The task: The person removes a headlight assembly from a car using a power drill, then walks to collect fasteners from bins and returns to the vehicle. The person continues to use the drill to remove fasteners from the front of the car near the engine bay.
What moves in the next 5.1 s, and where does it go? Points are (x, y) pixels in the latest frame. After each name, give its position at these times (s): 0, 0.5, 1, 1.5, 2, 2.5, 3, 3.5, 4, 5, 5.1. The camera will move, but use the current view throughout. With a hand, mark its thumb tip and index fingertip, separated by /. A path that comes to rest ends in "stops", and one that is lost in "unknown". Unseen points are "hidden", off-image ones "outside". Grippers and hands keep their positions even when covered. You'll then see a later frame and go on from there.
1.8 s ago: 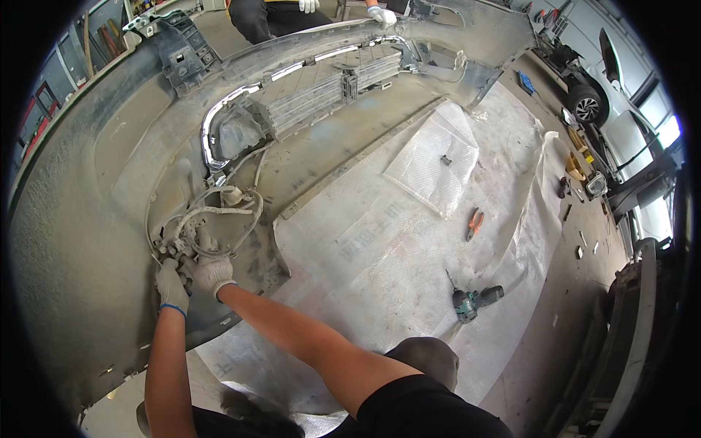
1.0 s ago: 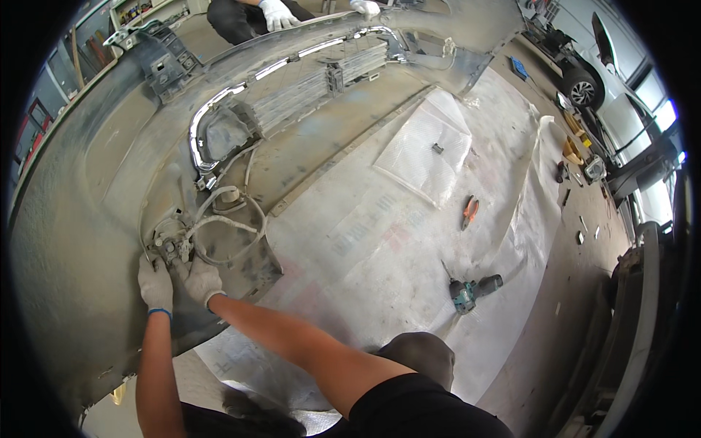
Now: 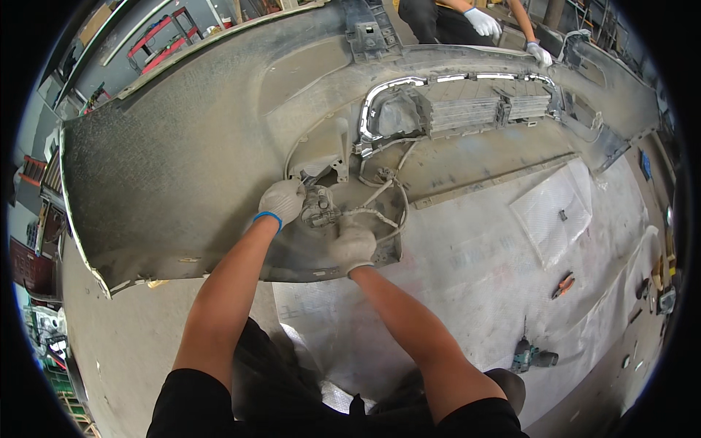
dusty round fog lamp: (318, 206) (324, 210) (326, 206) (323, 198) (319, 192) stops
small blue-handled screwdriver: hidden hidden hidden (274, 202) (290, 205) (289, 205) (298, 222) (307, 239) (317, 239) stops
left hand: (300, 189)/(297, 191) (313, 195)/(309, 196) (321, 197)/(330, 181) (282, 203)/(282, 205) (304, 203)/(306, 208) (300, 201)/(304, 209) (307, 195)/(314, 209) (314, 192)/(319, 209) stops
right hand: (331, 228)/(342, 222) (312, 234)/(340, 219) (303, 220)/(332, 225) (311, 210)/(325, 221) (310, 205)/(330, 215) (308, 202)/(329, 213) (312, 204)/(328, 217) (316, 215)/(333, 212) (335, 217)/(346, 203) (339, 211)/(350, 209) (338, 207)/(348, 204)

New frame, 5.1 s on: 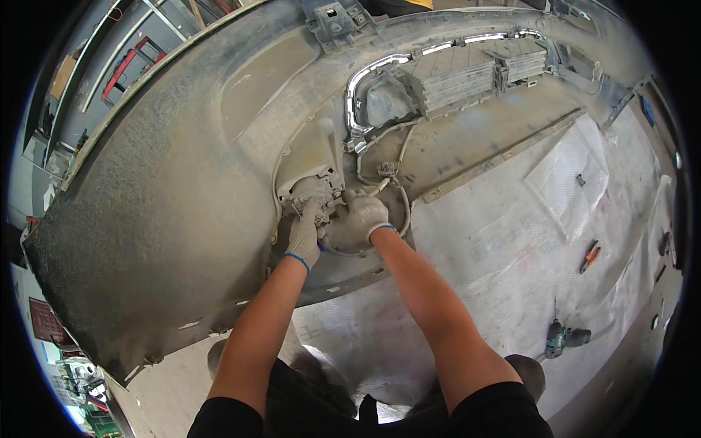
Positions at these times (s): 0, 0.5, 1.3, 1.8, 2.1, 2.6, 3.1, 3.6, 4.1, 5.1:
teal cordless drill: (562, 338) (562, 338) (562, 338) (562, 338) (562, 338) (562, 338) (545, 340) (511, 251) (380, 256) (353, 248)
small blue-handled screwdriver: (320, 244) hidden hidden hidden hidden hidden (295, 219) (301, 213) (308, 206) (311, 203)
left hand: (311, 199)/(320, 210) (305, 202)/(316, 217) (433, 295)/(431, 293) (435, 325)/(432, 321) (445, 351)/(443, 353) (409, 315)/(410, 305) (314, 213)/(322, 220) (303, 198)/(318, 212) (331, 199)/(330, 210) (333, 200)/(318, 204)
right hand: (339, 206)/(350, 199) (407, 197)/(407, 183) outside (437, 412)/(446, 411) (458, 381)/(469, 374) (571, 348)/(576, 329) (535, 358)/(556, 344) (489, 289)/(512, 254) (374, 277)/(396, 237) (355, 269)/(371, 226)

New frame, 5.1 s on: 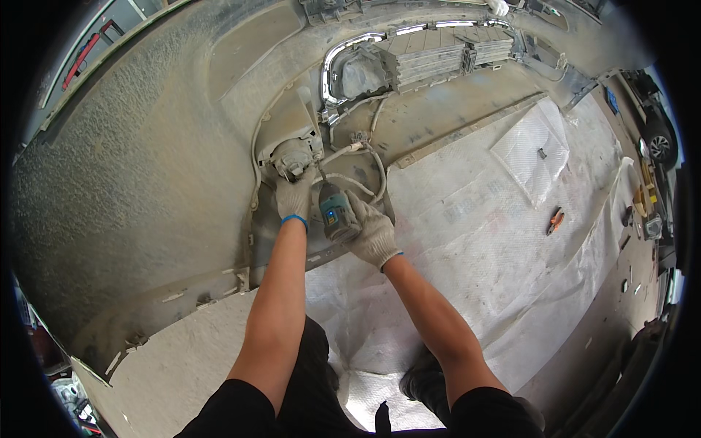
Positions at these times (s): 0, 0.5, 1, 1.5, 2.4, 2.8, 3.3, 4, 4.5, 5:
teal cordless drill: (337, 211) (337, 212) (337, 213) (341, 209) (341, 208) (341, 207) (339, 209) (469, 277) (461, 285) (381, 272)
small blue-handled screwdriver: (288, 172) (287, 172) (287, 172) (289, 171) (291, 173) (291, 173) (290, 171) hidden hidden (330, 229)
small dark screw: (409, 299) (409, 299) (409, 299) (409, 299) (409, 299) (409, 299) (409, 299) (409, 299) (382, 263) (339, 207)
left hand: (311, 167)/(293, 174) (311, 167)/(293, 174) (311, 168)/(290, 177) (311, 168)/(292, 177) (313, 166)/(293, 174) (314, 166)/(295, 173) (313, 165)/(294, 175) (413, 271)/(408, 268) (403, 280)/(399, 280) (325, 183)/(335, 184)
right hand: (338, 234)/(351, 191) (338, 236)/(352, 190) (343, 232)/(350, 188) (338, 229)/(351, 187) (339, 228)/(350, 188) (336, 230)/(349, 189) (335, 230)/(350, 186) (471, 283)/(480, 254) (455, 290)/(466, 258) (391, 280)/(391, 235)

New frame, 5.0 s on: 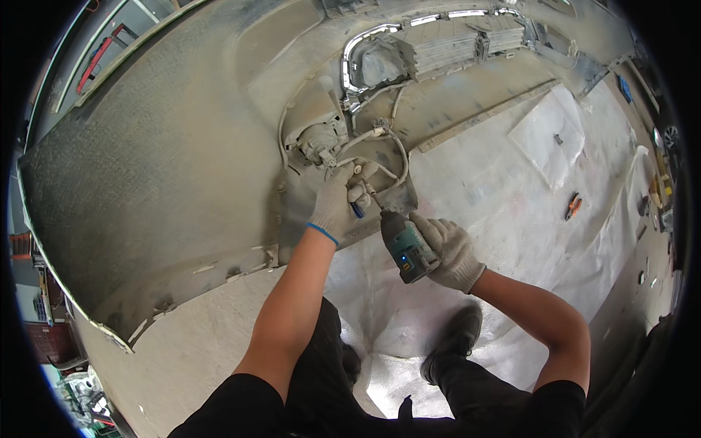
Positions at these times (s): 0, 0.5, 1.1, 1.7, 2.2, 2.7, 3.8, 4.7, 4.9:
teal cordless drill: (407, 246) (396, 241) (352, 216) (332, 204) (326, 199) (325, 199) (326, 197) (505, 242) (517, 225)
small blue-handled screwdriver: (357, 208) (343, 212) (312, 185) (286, 164) (275, 176) (270, 177) (269, 172) (289, 172) (276, 183)
small dark screw: (366, 184) (346, 180) hidden hidden hidden hidden hidden hidden hidden
left hand: (352, 164)/(362, 164) (338, 168)/(349, 167) (308, 162)/(318, 166) (303, 161)/(310, 158) (279, 166)/(288, 166) (280, 172)/(284, 166) (279, 173)/(279, 163) (310, 164)/(312, 165) (296, 178)/(297, 180)
right hand: (416, 257)/(416, 212) (401, 254)/(400, 207) (361, 227)/(357, 185) (339, 221)/(344, 176) (340, 217)/(338, 174) (349, 208)/(337, 171) (350, 195)/(335, 168) (516, 247)/(521, 228) (517, 242)/(527, 225)

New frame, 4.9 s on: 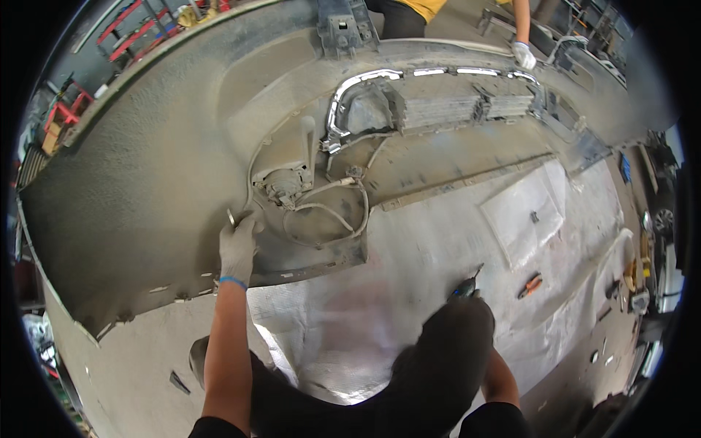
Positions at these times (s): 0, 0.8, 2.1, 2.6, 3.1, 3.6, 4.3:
teal cordless drill: (466, 289) hidden hidden hidden (452, 276) (452, 276) (458, 294)
gray wiring harness: (328, 206) (306, 219) (326, 226) (274, 254) (252, 243) (243, 181) (307, 166)
small blue-handled screwdriver: (231, 218) (268, 358) (355, 342) (321, 305) (265, 271) (294, 274) hidden
left hand: (248, 218)/(251, 218) (282, 347)/(275, 329) (343, 342)/(335, 326) (316, 317)/(303, 292) (276, 277)/(269, 259) (289, 279)/(285, 257) (328, 323)/(324, 315)
right hand: (460, 306)/(474, 292) (315, 229)/(318, 205) (356, 189)/(362, 188) (309, 294)/(321, 305) (296, 257)/(292, 267) (287, 158)/(279, 151) (448, 325)/(466, 308)

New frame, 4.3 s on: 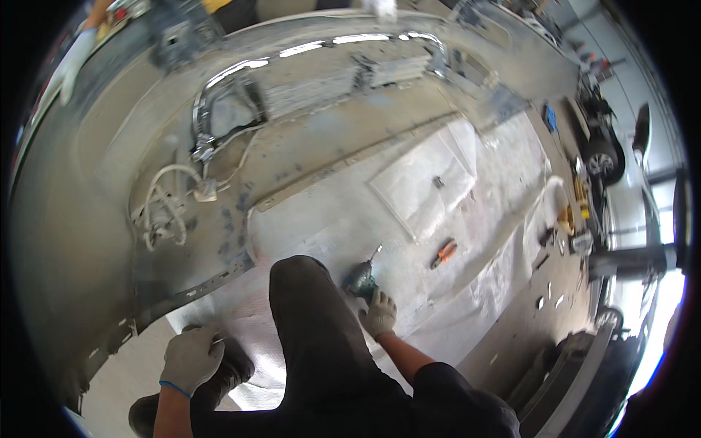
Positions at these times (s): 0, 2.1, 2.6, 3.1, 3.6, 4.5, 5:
teal cordless drill: (363, 280) (560, 436) (559, 416) (618, 334) (624, 330) (617, 318) (631, 289)
left hand: (221, 344)/(218, 336) (598, 270)/(582, 275) (547, 196)/(533, 187) (622, 182)/(616, 183) (575, 148)/(565, 143) (620, 176)/(614, 172) (632, 208)/(626, 206)
right hand: (364, 307)/(380, 288) outside (535, 425)/(519, 427) (603, 342)/(586, 361) (615, 335)/(603, 354) (596, 317)/(583, 332) (614, 294)/(606, 305)

